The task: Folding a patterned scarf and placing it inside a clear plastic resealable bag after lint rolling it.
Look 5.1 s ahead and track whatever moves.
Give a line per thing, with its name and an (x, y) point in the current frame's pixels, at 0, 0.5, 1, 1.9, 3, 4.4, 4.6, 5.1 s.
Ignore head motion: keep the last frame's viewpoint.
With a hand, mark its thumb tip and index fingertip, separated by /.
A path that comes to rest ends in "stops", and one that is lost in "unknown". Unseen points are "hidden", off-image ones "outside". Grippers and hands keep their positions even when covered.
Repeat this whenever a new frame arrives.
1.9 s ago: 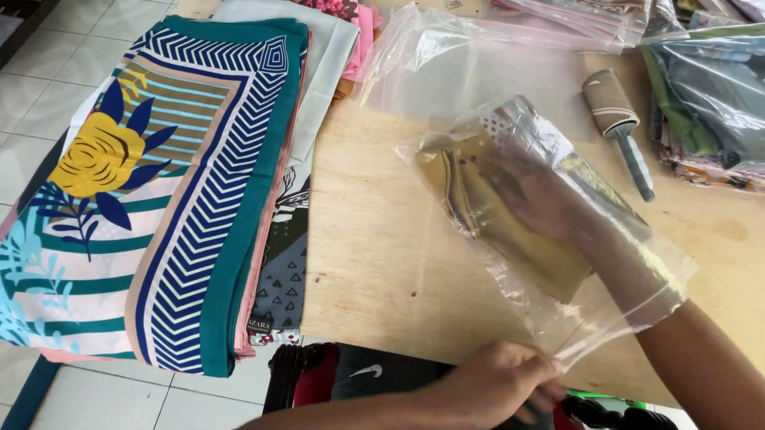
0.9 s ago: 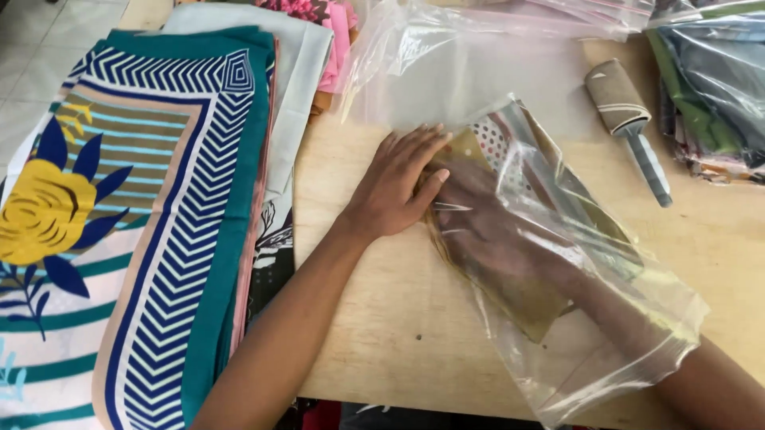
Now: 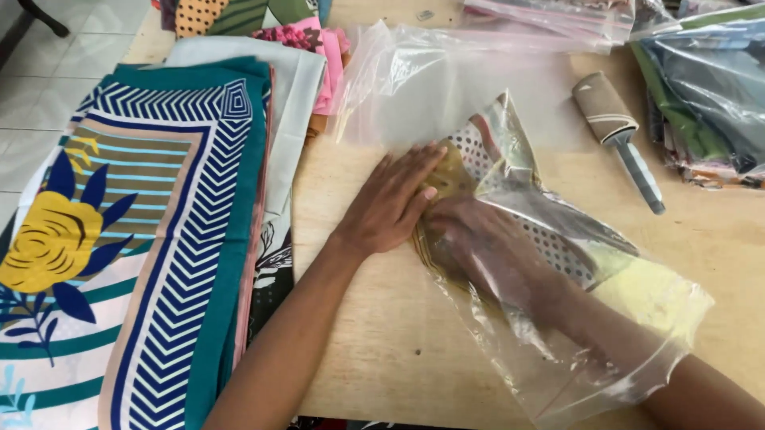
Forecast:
olive polka-dot scarf: (514, 215) (516, 222) (507, 233) (512, 231) (500, 240) (522, 239) stops
clear resealable plastic bag: (552, 257) (548, 262) (543, 273) (543, 269) (539, 268) (551, 271) stops
left hand: (433, 191)/(444, 152) (441, 197)/(448, 158) (438, 197)/(446, 162) (438, 199)/(444, 162) (410, 176)/(419, 141) (438, 200)/(454, 163) (429, 191)/(446, 157) (440, 199)/(448, 164)
right hand: (440, 242)/(435, 217) (422, 269)/(404, 239) (490, 344)/(479, 286) (519, 300)/(512, 285) (500, 260)/(454, 217) (435, 228)/(427, 199) (439, 240)/(430, 208) (431, 232)/(431, 210)

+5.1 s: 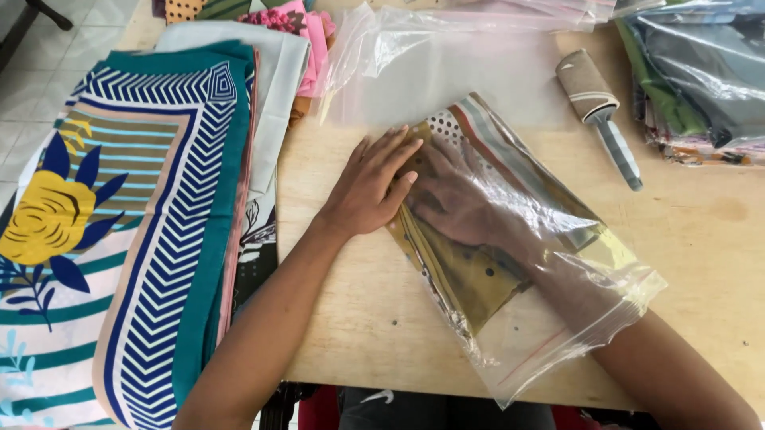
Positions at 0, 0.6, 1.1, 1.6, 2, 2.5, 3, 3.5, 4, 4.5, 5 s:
olive polka-dot scarf: (493, 215) (486, 213) (483, 215) (479, 211) (483, 204) (486, 207) (486, 205) (488, 206) (480, 211) (483, 228) (481, 226)
left hand: (415, 173)/(424, 139) (418, 178)/(427, 144) (416, 181)/(425, 145) (415, 179)/(422, 147) (416, 182)/(423, 149) (411, 173)/(426, 130) (416, 179)/(429, 141) (422, 187)/(432, 150) (423, 200)/(424, 159) (429, 195)/(433, 150) (426, 200)/(428, 155)
right hand: (407, 207)/(409, 186) (424, 186)/(435, 134) (423, 188)/(428, 141) (418, 199)/(432, 148) (433, 192)/(441, 139) (426, 212)/(425, 160) (422, 227)/(421, 166) (418, 231)/(420, 171) (488, 263)/(478, 211) unknown

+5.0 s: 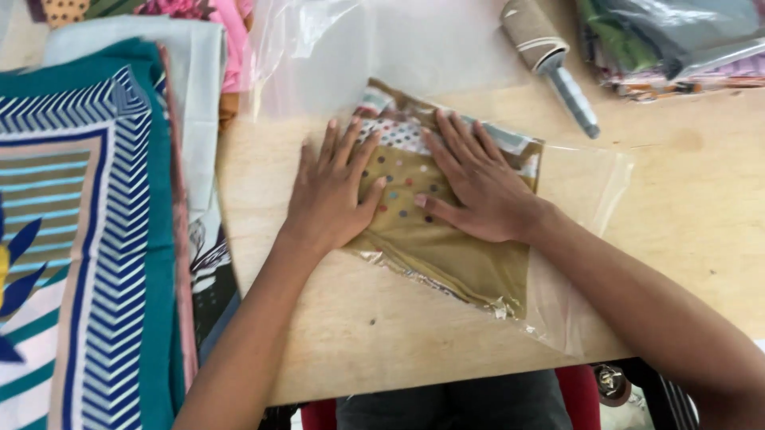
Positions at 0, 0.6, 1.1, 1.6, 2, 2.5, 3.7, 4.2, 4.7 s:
olive polka-dot scarf: (445, 201) (436, 204) (427, 203) (429, 209) (429, 208) (432, 208) (425, 204) stops
clear resealable plastic bag: (480, 213) (468, 209) (458, 199) (455, 206) (457, 204) (458, 204) (459, 199) (459, 197) (453, 198)
left hand: (383, 182)/(377, 133) (389, 170)/(376, 121) (399, 171)/(376, 117) (400, 175)/(377, 122) (400, 177)/(377, 125) (399, 177)/(374, 125) (400, 186)/(376, 130) stops
right hand: (415, 202)/(418, 127) (408, 245)/(398, 174) (426, 198)/(437, 125) (433, 193)/(447, 120) (443, 194)/(451, 125) (451, 182)/(468, 111) (426, 224)/(424, 144) (415, 273)/(394, 192) (430, 215)/(428, 140)

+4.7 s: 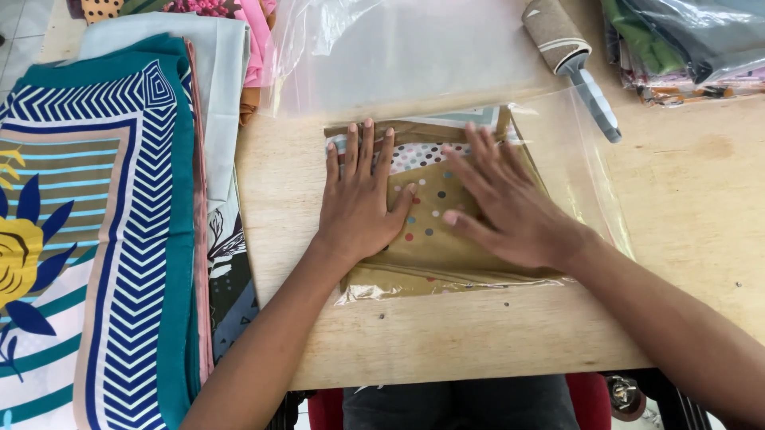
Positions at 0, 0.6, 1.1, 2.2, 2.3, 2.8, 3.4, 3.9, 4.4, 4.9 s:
olive polka-dot scarf: (433, 203) (426, 206) (417, 209) (418, 206) (417, 207) (418, 209) (420, 208) (418, 208) (418, 208) (401, 212)
clear resealable plastic bag: (466, 197) (452, 202) (445, 206) (454, 203) (452, 203) (450, 208) (449, 206) (453, 206) (458, 204) (435, 212)
left hand: (414, 185)/(390, 127) (399, 183)/(376, 133) (414, 180)/(388, 125) (415, 180)/(389, 124) (413, 180)/(389, 123) (414, 181)/(389, 125) (413, 182)/(389, 125) (412, 182)/(390, 125) (415, 182)/(400, 122) (396, 171)/(382, 123)
right hand: (442, 213)/(444, 138) (465, 180)/(474, 120) (472, 167)/(482, 104) (419, 283)/(414, 200) (419, 284)/(415, 203) (465, 201)/(465, 135) (458, 202)/(459, 134) (424, 258)/(415, 190) (422, 277)/(406, 208) (530, 127)/(529, 98)

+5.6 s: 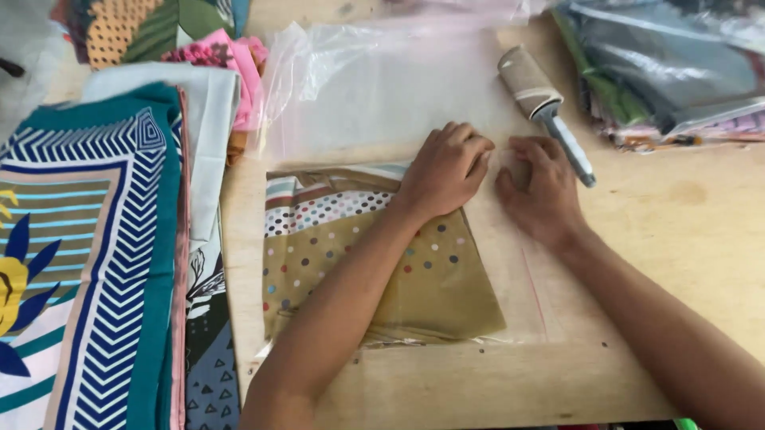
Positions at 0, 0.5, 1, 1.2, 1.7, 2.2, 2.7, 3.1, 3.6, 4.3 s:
right hand: (502, 176)/(512, 149) (511, 170)/(512, 159) (497, 175)/(508, 154) (494, 176)/(500, 177) (500, 167)/(504, 172) (496, 175)/(499, 176) (497, 175)/(502, 176) (499, 177)/(501, 177) (497, 176)/(501, 183) (502, 188)/(503, 191)

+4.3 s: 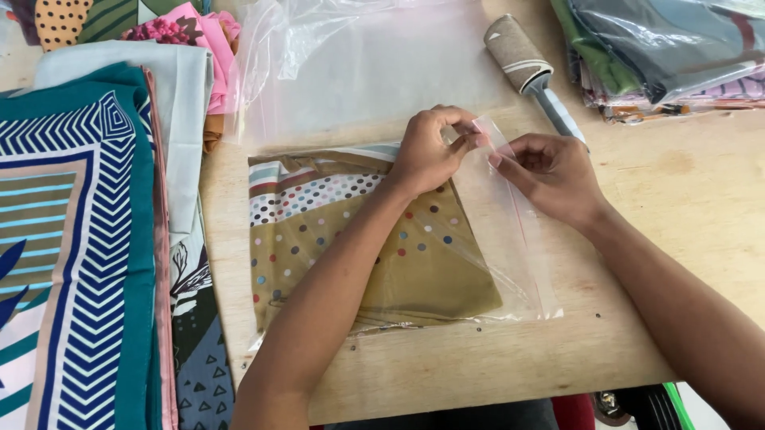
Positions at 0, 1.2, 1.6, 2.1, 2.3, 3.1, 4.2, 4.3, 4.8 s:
left hand: (487, 138)/(483, 135) (492, 146)/(490, 142) (487, 148)/(485, 147) (489, 147)/(487, 143) (491, 143)/(486, 140) (487, 142)/(488, 141) (494, 148)/(502, 132) (495, 148)/(502, 128) (498, 153)/(508, 124)

